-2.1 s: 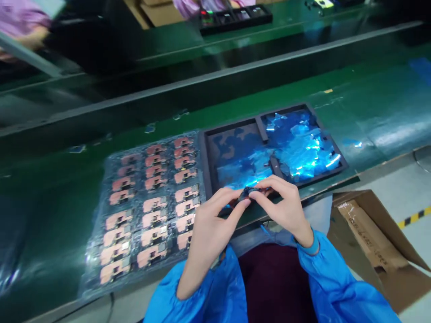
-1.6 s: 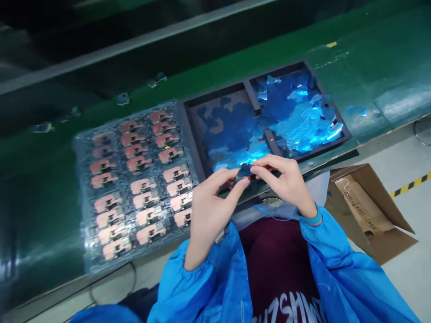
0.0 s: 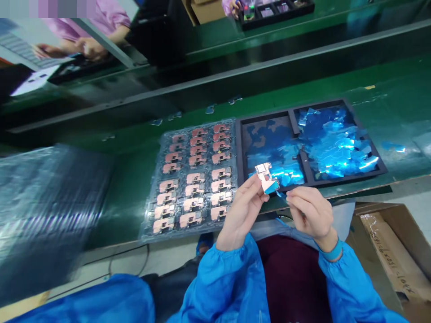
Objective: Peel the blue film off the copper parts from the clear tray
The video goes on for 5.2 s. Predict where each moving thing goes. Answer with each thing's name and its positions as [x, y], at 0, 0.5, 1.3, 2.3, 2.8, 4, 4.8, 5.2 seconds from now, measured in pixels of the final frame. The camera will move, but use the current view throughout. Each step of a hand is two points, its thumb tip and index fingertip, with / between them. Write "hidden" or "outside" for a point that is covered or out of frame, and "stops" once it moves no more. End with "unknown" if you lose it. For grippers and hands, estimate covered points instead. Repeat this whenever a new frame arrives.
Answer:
copper part: [267, 178] [252, 175] [159, 141] [172, 146] stops
copper part: hidden hidden hidden [246, 82] [276, 161] [268, 187] [239, 172] [256, 176]
blue film piece: [275, 189] [282, 155] hidden hidden hidden hidden hidden hidden
blue film piece: hidden hidden hidden hidden hidden [269, 196] [287, 159] hidden
left hand: [265, 178]/[267, 177] [249, 175]/[246, 167] [160, 136]/[163, 133] [250, 91]/[251, 90] [276, 167]/[280, 164] [267, 197]/[273, 184] [239, 173]/[240, 170] [252, 183]/[256, 176]
right hand: [288, 204]/[279, 204] [284, 161]/[286, 151] [277, 182]/[271, 182] [280, 174]/[270, 173] [278, 163]/[276, 165] [276, 197]/[266, 191] [287, 165]/[287, 156] [250, 179]/[255, 179]

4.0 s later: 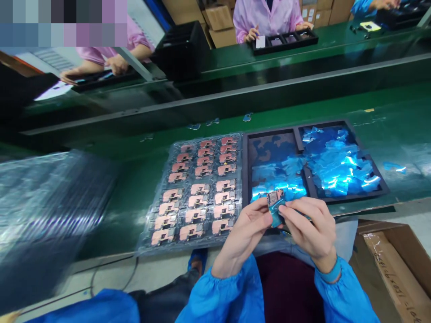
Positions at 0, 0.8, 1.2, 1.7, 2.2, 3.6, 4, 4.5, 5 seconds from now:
copper part: [276, 205] [245, 188] [259, 192] [169, 159] [182, 145] [177, 147] stops
clear plastic tray: [44, 206] [44, 206] [44, 206] [44, 206] [44, 206] outside outside [190, 193] [194, 195]
blue film piece: [276, 214] [293, 176] hidden hidden hidden hidden hidden hidden hidden
left hand: [275, 215]/[280, 200] [248, 188]/[248, 184] [259, 198]/[263, 191] [179, 158]/[186, 152] [185, 142]/[187, 143] outside [91, 217]/[80, 202] [235, 184]/[236, 179] [241, 187]/[240, 174]
right hand: [283, 214]/[275, 209] [294, 182]/[293, 173] [258, 194]/[262, 194] [264, 199]/[263, 180] [274, 195]/[270, 187] [261, 206]/[259, 197] [263, 208]/[260, 199] [273, 208]/[269, 205] [279, 208]/[275, 206]

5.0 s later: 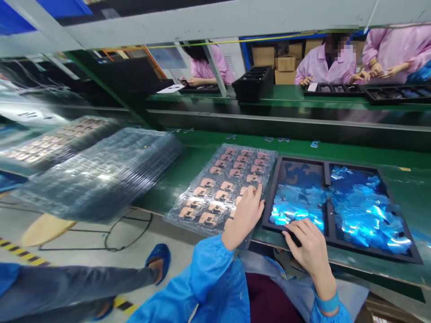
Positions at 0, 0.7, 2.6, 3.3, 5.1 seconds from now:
copper part: hidden hidden [247, 214] [268, 210] [289, 211]
left hand: [260, 198]/[263, 187] [272, 173]/[271, 166] [259, 220]/[262, 213] [267, 219]/[272, 212] [299, 227]/[305, 217]
right hand: [288, 230]/[285, 228] [292, 236]/[288, 224] [258, 219]/[266, 216] [279, 210]/[271, 204] [278, 216]/[275, 220]

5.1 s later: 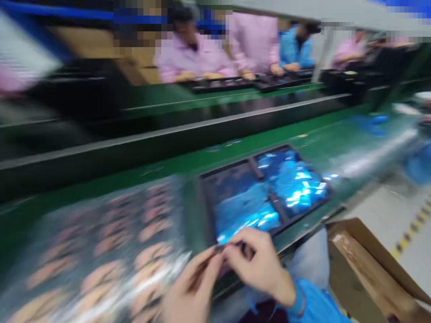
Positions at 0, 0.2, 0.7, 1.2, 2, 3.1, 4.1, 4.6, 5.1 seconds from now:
copper part: [221, 249] [186, 257] [158, 189] stops
copper part: hidden hidden hidden [216, 143] [247, 214] [253, 243] [217, 236] [219, 244] [132, 252]
blue film piece: hidden hidden hidden hidden [247, 213] [253, 250] [261, 205] hidden hidden
left hand: [246, 250]/[251, 229] [171, 265]/[184, 249] [153, 188]/[157, 187] [211, 145]/[214, 143] [247, 226]/[246, 223] [250, 250]/[250, 237] [217, 241]/[204, 224] [217, 246]/[207, 237] [134, 246]/[116, 239]
right hand: [222, 252]/[222, 258] [240, 241]/[237, 237] [249, 240]/[245, 240] [260, 229]/[251, 231] [250, 215]/[249, 210] [260, 234]/[250, 237] [265, 207]/[261, 203] [221, 254]/[226, 242] [245, 238]/[227, 235]

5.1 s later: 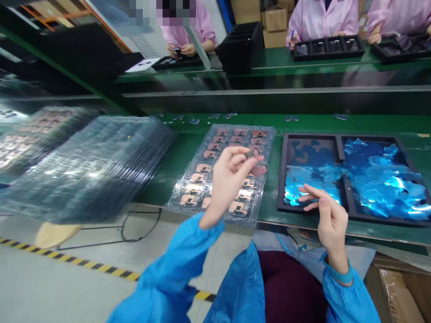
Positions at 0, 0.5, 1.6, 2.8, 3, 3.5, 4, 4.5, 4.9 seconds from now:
copper part: [257, 161] [258, 139] [258, 144] stops
copper part: hidden hidden [339, 164] [315, 195] [315, 198] [316, 199] [315, 199] [313, 199] [312, 204]
blue film piece: hidden hidden [341, 165] [323, 198] [313, 195] [315, 197] [315, 198] [313, 198] [312, 206]
left hand: [260, 159]/[251, 150] [260, 138]/[260, 138] [336, 171]/[333, 152] [314, 197]/[316, 195] [311, 196]/[311, 192] [318, 206]/[315, 198] [314, 201]/[312, 196] [320, 202]/[313, 203] [313, 204]/[313, 198]
right hand: [319, 199]/[305, 188] [330, 198]/[317, 191] [346, 177]/[346, 165] [317, 202]/[320, 186] [319, 198]/[316, 191] [319, 199]/[317, 197] [324, 195]/[317, 199] [321, 198]/[314, 197] [322, 199]/[316, 197]

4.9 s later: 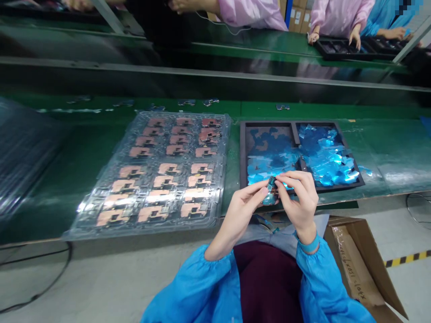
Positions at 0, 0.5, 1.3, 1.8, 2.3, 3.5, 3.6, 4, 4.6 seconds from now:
copper part: [271, 188] [267, 187] [249, 174] [250, 178] [205, 159] [209, 143] [209, 143] [207, 146] hidden
blue film piece: [271, 190] [266, 193] [287, 161] hidden hidden hidden hidden hidden hidden
left hand: [271, 188]/[273, 182] [265, 185]/[269, 179] [248, 174]/[244, 166] [250, 178]/[243, 174] [209, 156]/[199, 153] [210, 137]/[215, 133] [211, 139]/[216, 134] [201, 149]/[212, 146] [255, 125]/[259, 122]
right hand: [280, 181]/[274, 181] [273, 197]/[263, 195] [289, 166]/[288, 159] [259, 185]/[258, 187] [263, 191]/[257, 178] [268, 187]/[260, 185] [269, 186]/[260, 186] [269, 187]/[260, 187] [279, 190]/[268, 189]

